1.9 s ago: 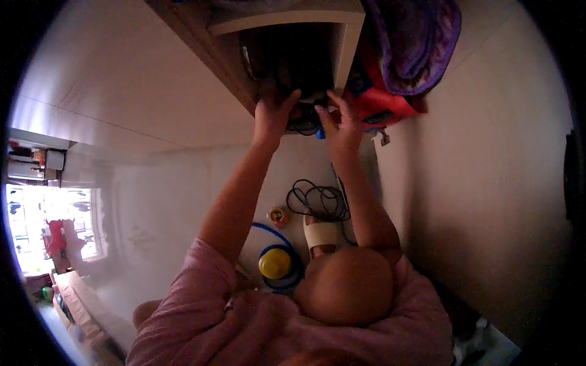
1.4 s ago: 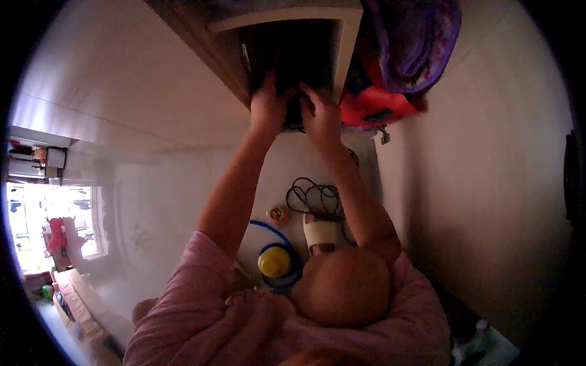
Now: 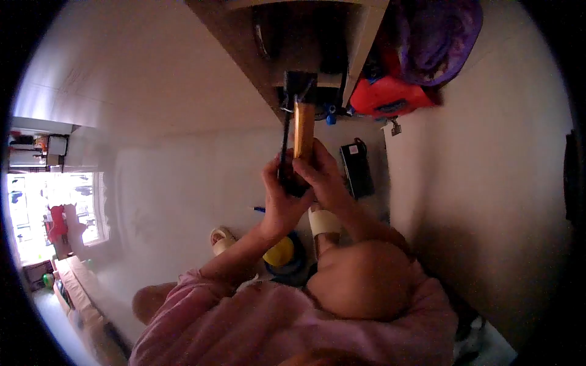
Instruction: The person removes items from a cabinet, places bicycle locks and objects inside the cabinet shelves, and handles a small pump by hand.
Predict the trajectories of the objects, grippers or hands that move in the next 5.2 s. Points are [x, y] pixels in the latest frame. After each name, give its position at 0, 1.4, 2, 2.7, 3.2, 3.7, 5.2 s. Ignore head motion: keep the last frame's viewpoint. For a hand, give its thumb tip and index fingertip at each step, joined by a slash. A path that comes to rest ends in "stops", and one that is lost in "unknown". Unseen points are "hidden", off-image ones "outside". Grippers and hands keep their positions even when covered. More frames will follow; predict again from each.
gold and black hand pump with hose: [301, 133] [301, 158] [268, 137] [147, 203] [59, 269] [74, 239] [147, 315]
left hand: [314, 185]/[284, 157] [290, 131]/[309, 126] [242, 104]/[261, 110] [110, 171]/[128, 169] [33, 245]/[35, 226] [45, 239]/[45, 204] [104, 294]/[107, 270]
right hand: [296, 162]/[300, 140] [291, 192]/[289, 161] [310, 177]/[297, 181] [245, 214]/[249, 219] [47, 298]/[56, 289] [81, 240]/[89, 229] [129, 297]/[108, 299]

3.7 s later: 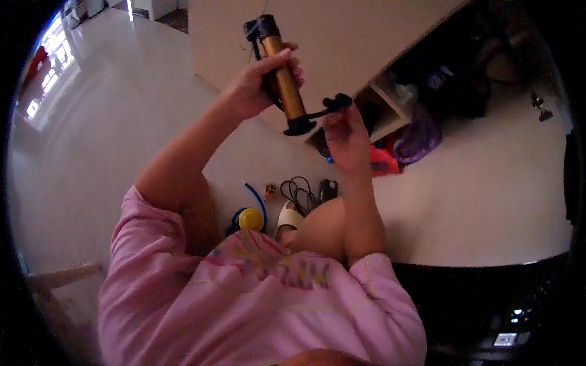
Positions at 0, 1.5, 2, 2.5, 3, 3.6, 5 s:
gold and black hand pump with hose: [284, 81] [321, 153] [286, 166] [297, 150] [273, 162] [297, 169] hidden
left hand: [285, 51]/[295, 48] [320, 123]/[331, 120] [322, 118]/[326, 117] [320, 115]/[316, 111] [315, 112]/[314, 104] [314, 123]/[316, 116] [328, 155]/[332, 136]
right hand: [356, 107]/[347, 107] [323, 138]/[336, 128] [349, 120]/[350, 119] [337, 126]/[340, 126] [341, 124]/[332, 127] [347, 125]/[325, 127] [322, 143]/[331, 139]

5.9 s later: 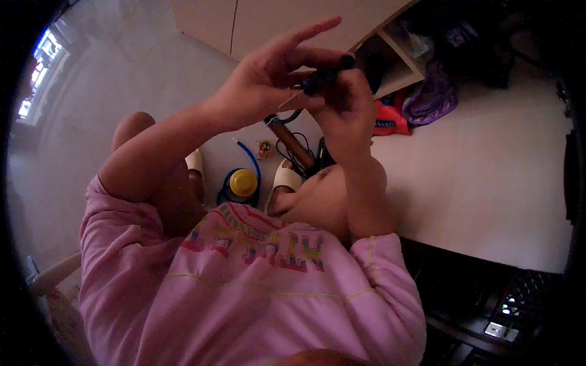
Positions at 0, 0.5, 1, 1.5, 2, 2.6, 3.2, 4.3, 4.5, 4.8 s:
gold and black hand pump with hose: [291, 144] [280, 163] [296, 170] [255, 166] [287, 140] [252, 169] [260, 153] [293, 155] [285, 167] [265, 171]
left hand: [321, 105]/[332, 28] [320, 122]/[344, 24] [306, 74]/[309, 64] [294, 64]/[291, 60] [278, 86]/[290, 82] [277, 99]/[294, 92] [271, 94]/[290, 90] [286, 92]/[299, 89] [284, 103]/[302, 97] [284, 114]/[302, 107]
right hand: [305, 98]/[318, 78] [307, 113]/[313, 85] [314, 95]/[316, 82] [338, 90]/[309, 74] [320, 118]/[312, 92] [329, 119]/[306, 101] [311, 124]/[308, 99] [311, 159]/[318, 110] [299, 156]/[315, 120] [297, 139]/[306, 130]

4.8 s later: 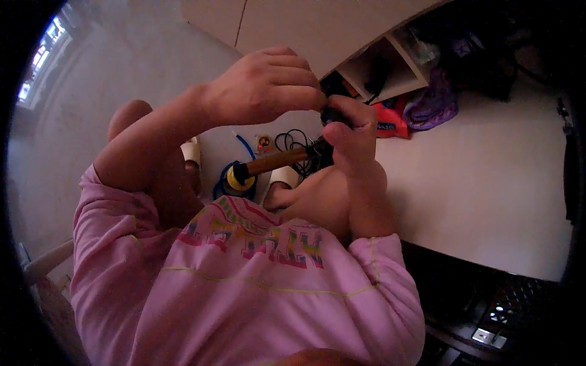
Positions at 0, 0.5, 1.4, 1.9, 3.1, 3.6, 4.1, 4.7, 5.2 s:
gold and black hand pump with hose: [277, 160] [282, 155] [278, 140] [266, 147] [295, 162] [324, 149] [302, 90] [271, 48] [259, 33]
left hand: [299, 106]/[317, 101] [296, 84]/[316, 83] [294, 72]/[304, 70] [313, 63]/[312, 61] [320, 88]/[317, 86] [304, 96]/[311, 118] [302, 45]/[299, 57] outside/[268, 6] outside
right hand: [314, 130]/[319, 123] [350, 85]/[334, 109] [335, 92]/[304, 80] [367, 67]/[335, 76] [402, 71]/[381, 69] [441, 98]/[435, 86] [424, 84]/[418, 70] [272, 76]/[273, 69] [298, 56]/[317, 48]

